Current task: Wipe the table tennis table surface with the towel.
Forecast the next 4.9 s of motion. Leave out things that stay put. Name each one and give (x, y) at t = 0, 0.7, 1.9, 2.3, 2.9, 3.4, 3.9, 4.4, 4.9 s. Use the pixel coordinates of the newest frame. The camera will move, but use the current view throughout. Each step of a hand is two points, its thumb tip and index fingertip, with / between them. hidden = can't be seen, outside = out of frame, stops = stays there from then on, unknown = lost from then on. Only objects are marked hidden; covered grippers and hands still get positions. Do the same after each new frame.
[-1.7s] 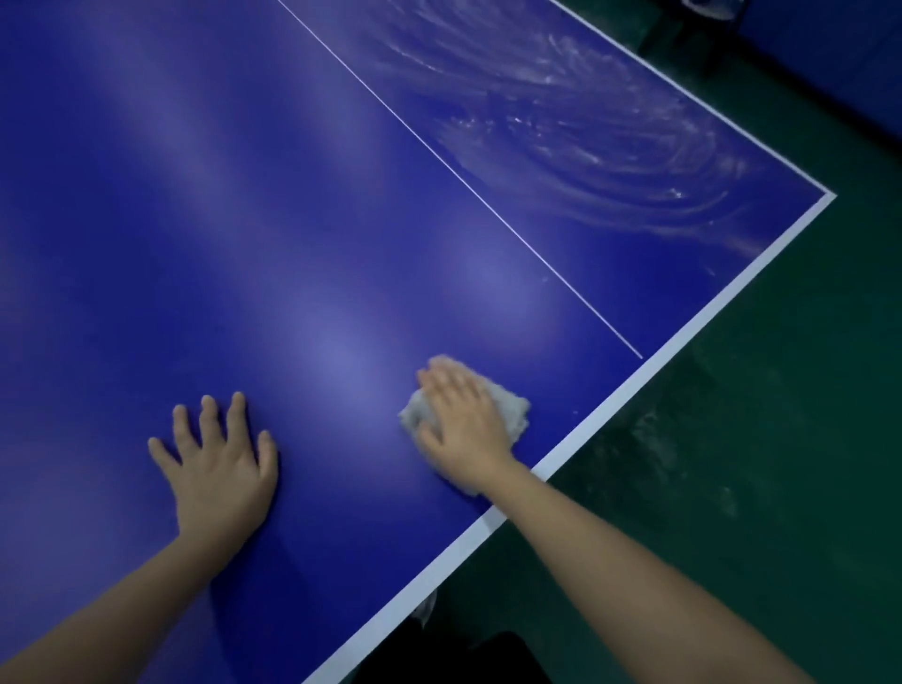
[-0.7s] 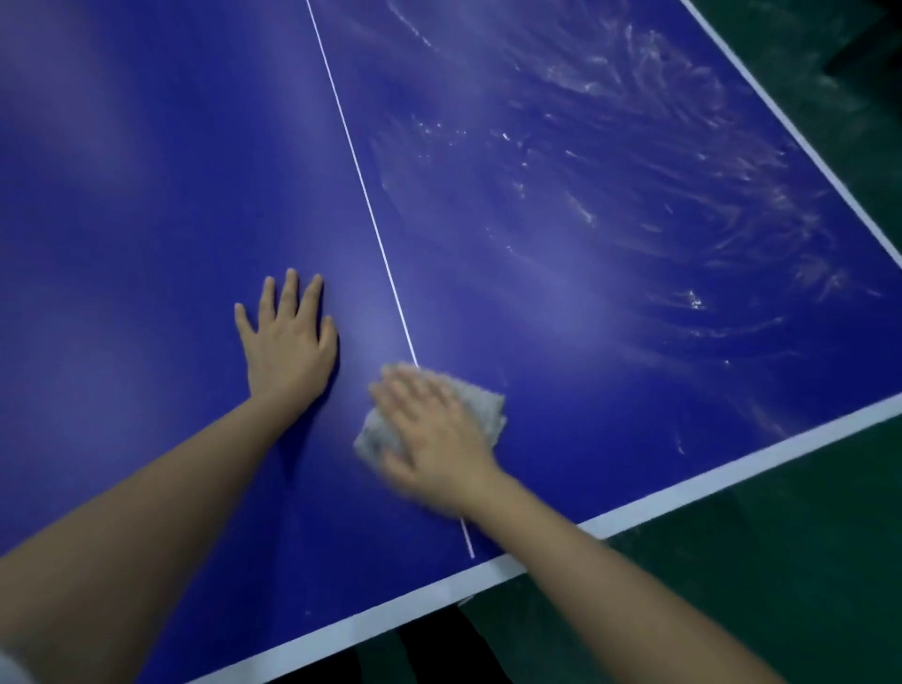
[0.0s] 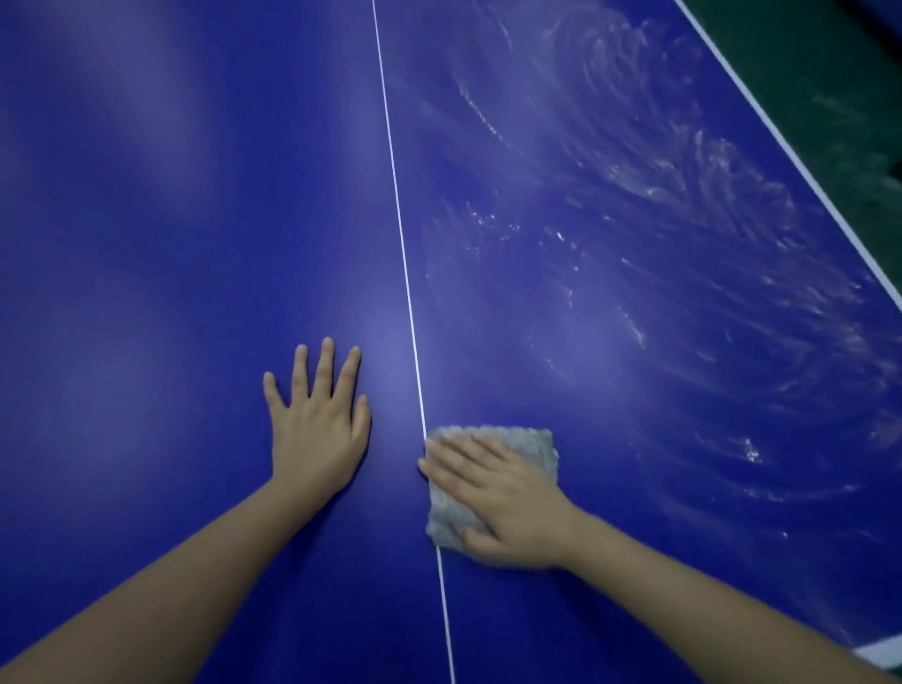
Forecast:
grey towel: (490, 491) (471, 330) (583, 203) (603, 498) (548, 551) (807, 609) (641, 654) (690, 562) (706, 327)
left hand: (359, 392)/(346, 350) (382, 341)/(360, 311) (378, 342)/(357, 307) (369, 342)/(357, 306) (441, 430)/(437, 387) (488, 491)/(479, 440) (491, 494)/(482, 442) (522, 417)/(502, 385) (532, 359)/(509, 330)
right hand: (456, 515)/(427, 454) (448, 359)/(407, 321) (552, 189)/(554, 161) (600, 543)/(542, 498) (507, 589)/(487, 516) (749, 565)/(762, 507) (591, 663)/(572, 585) (653, 592)/(626, 522) (669, 312)/(681, 274)

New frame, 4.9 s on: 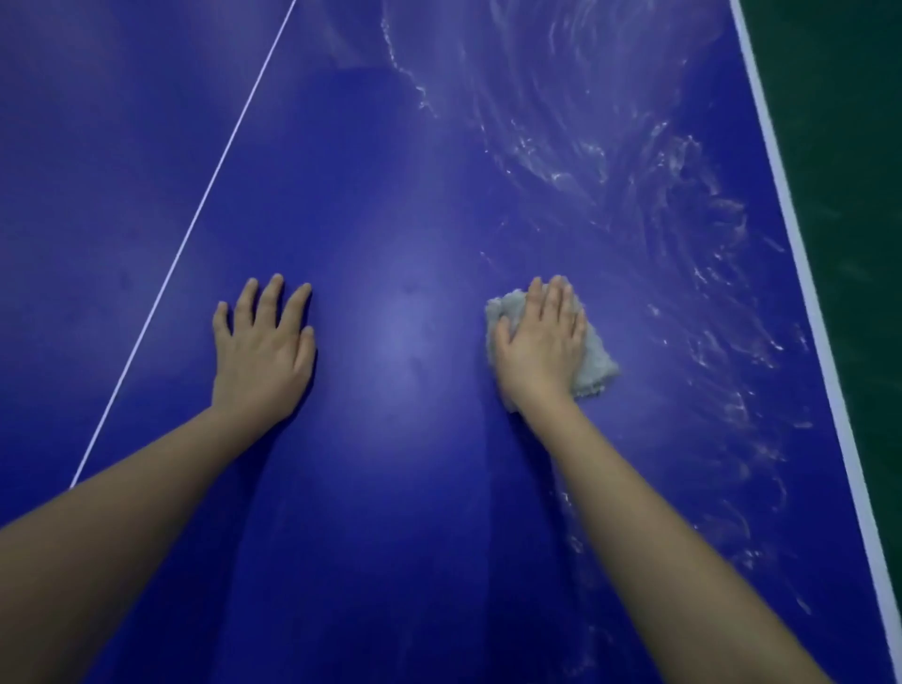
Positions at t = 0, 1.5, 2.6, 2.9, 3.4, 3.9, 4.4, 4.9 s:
grey towel: (547, 347) (563, 429) (383, 682) outside (565, 611) (446, 465) (480, 400) (658, 271)
left hand: (303, 327)/(296, 290) (305, 327)/(301, 283) (167, 487)/(181, 430) (175, 490)/(186, 432) (164, 497)/(182, 437) (283, 497)/(286, 446) (397, 453)/(376, 412) (402, 450)/(378, 406)
right hand: (504, 318)/(538, 278) (524, 403)/(544, 356) (320, 673)/(335, 583) (531, 622)/(596, 597) (524, 548)/(561, 503) (397, 462)/(398, 398) (429, 420)/(422, 359) (618, 250)/(629, 214)

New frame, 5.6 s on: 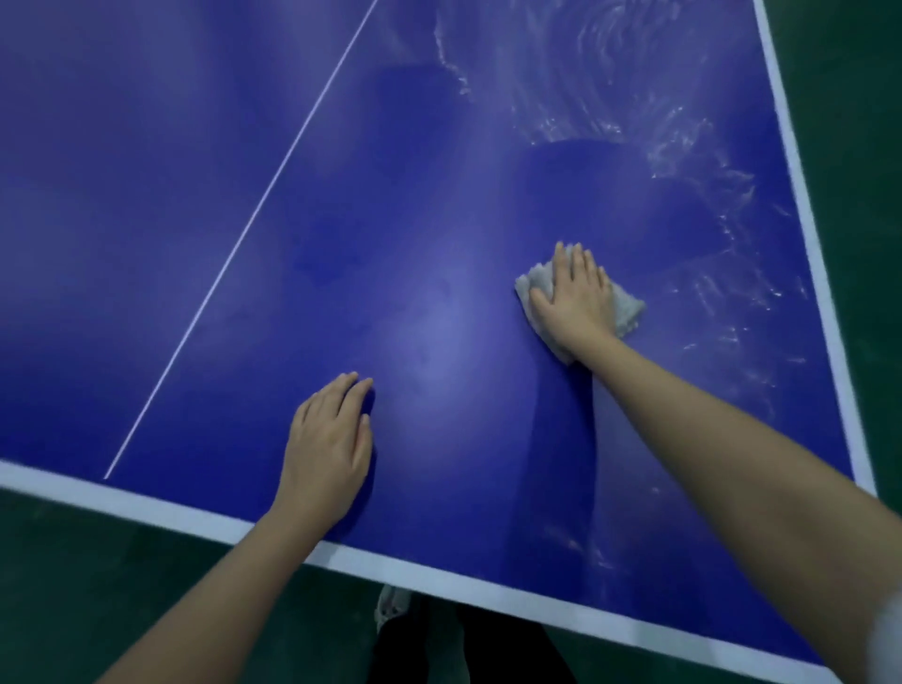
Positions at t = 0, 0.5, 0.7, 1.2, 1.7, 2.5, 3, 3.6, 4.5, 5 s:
grey towel: (578, 305) (385, 479) (479, 389) (423, 526) (554, 505) (459, 335) (691, 279) (587, 514) (789, 605) (783, 570)
left hand: (361, 419)/(362, 388) (277, 468)/(288, 437) (258, 491)/(269, 457) (261, 473)/(276, 439) (387, 431)/(393, 397) (386, 371)/(374, 338) (389, 368)/(375, 332) (384, 369)/(376, 327) (383, 368)/(374, 333) (612, 431)/(580, 397)
right hand: (536, 282)/(565, 242) (347, 515)/(327, 448) (430, 372)/(452, 328) (372, 536)/(374, 462) (504, 480)/(540, 427) (418, 341)/(417, 286) (657, 261)/(676, 230) (548, 542)/(528, 474) (724, 564)/(752, 507) (746, 596)/(711, 518)

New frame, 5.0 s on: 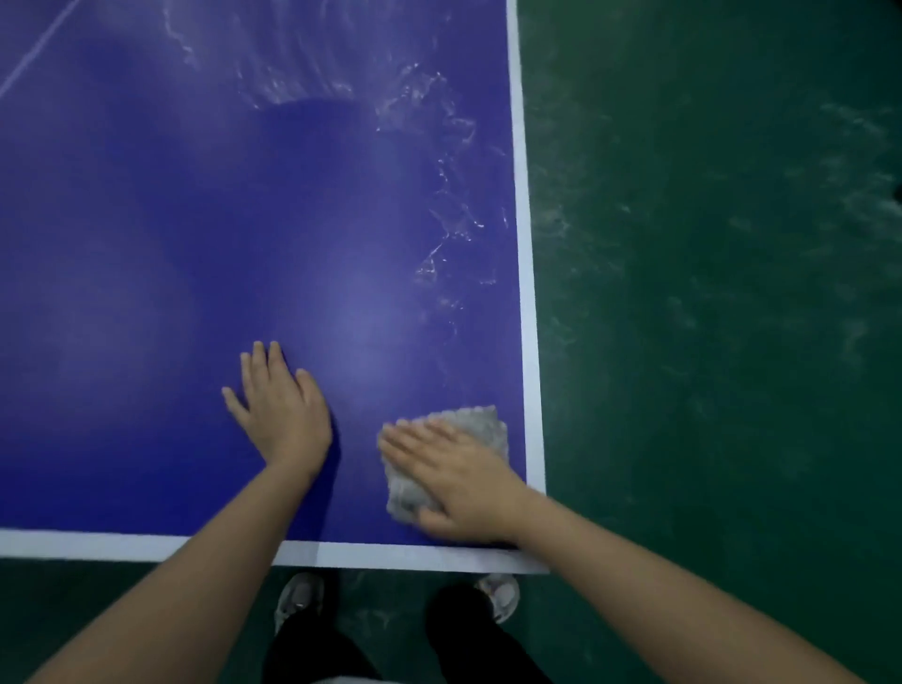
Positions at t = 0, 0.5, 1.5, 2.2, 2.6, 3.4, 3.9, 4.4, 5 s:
grey towel: (445, 468) (459, 425) (464, 184) (461, 166) (457, 112) (292, 60) (193, 45) (214, 128) (168, 271)
left hand: (294, 369)/(267, 342) (312, 375)/(267, 349) (313, 371)/(266, 352) (332, 330)/(284, 321) (336, 212)/(293, 208) (317, 239)/(275, 256) (317, 241)/(277, 257) (308, 233)/(275, 257) (320, 245)/(282, 259)
right hand: (408, 497)/(383, 434) (426, 467)/(398, 399) (421, 184)/(413, 153) (433, 183)/(407, 168) (441, 133)/(407, 130) (264, 70)/(240, 55) (162, 54)/(147, 54) (221, 155)/(176, 165) (178, 303)/(119, 310)

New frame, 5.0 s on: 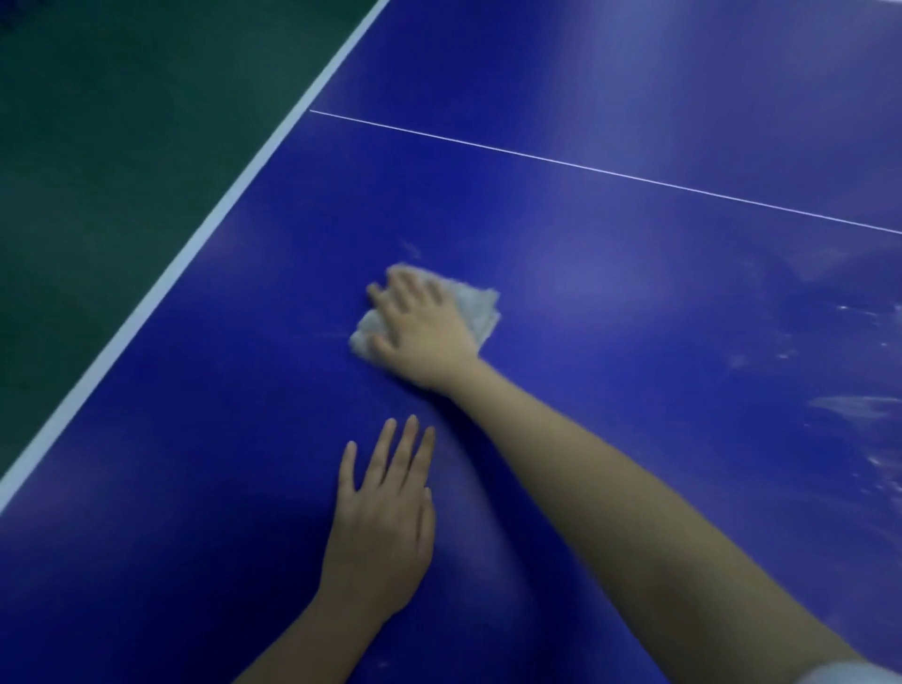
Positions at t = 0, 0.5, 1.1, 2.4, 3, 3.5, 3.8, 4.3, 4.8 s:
grey towel: (424, 322) (543, 255) (370, 248) outside outside outside outside (730, 533) (595, 378)
left hand: (418, 490)/(419, 437) (260, 475)/(294, 432) (111, 416)/(153, 375) outside outside outside outside/(354, 655) (344, 616)/(354, 560) (430, 533)/(428, 488)
right hand: (372, 331)/(377, 286) (506, 220)/(537, 206) (326, 235)/(341, 205) outside outside outside outside (680, 488)/(712, 447) (548, 368)/(555, 331)

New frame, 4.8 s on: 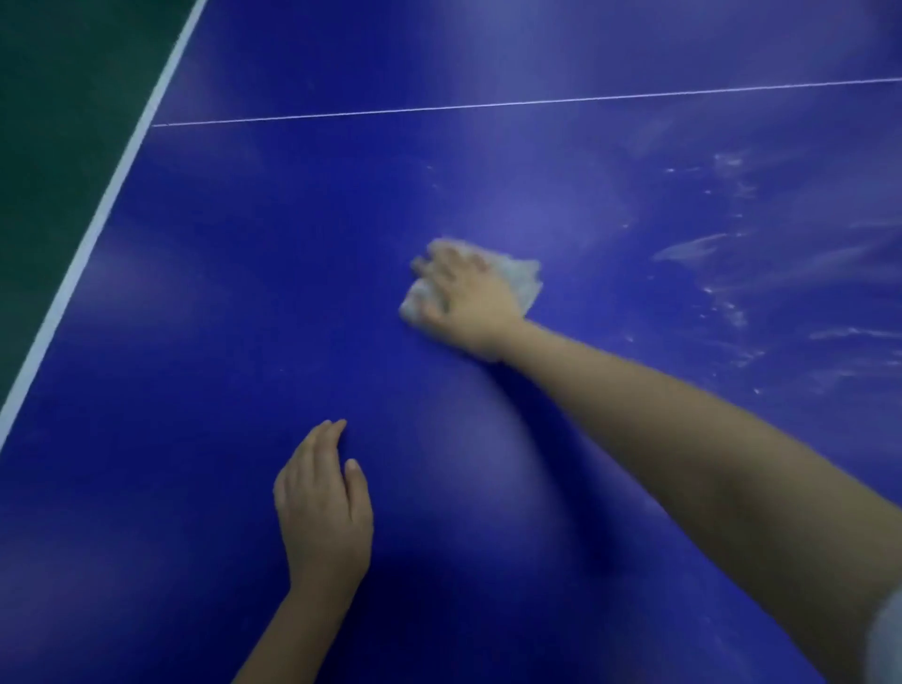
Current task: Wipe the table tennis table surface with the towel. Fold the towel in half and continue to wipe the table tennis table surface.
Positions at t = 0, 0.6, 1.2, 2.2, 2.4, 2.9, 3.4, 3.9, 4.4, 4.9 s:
grey towel: (469, 293) (550, 160) (537, 139) (772, 212) (642, 411) (756, 389) (882, 652) outside outside outside
left hand: (343, 463)/(336, 427) (424, 355)/(398, 331) (422, 355)/(393, 334) (413, 357)/(386, 322) (414, 356)/(387, 322) (418, 351)/(390, 319) (475, 478)/(476, 429) outside/(637, 644) outside outside
right hand: (422, 296)/(425, 263) (513, 145)/(528, 129) (495, 127)/(500, 131) (724, 190)/(725, 169) (607, 450)/(566, 400) (690, 384)/(696, 332) (795, 591)/(863, 537) outside outside outside

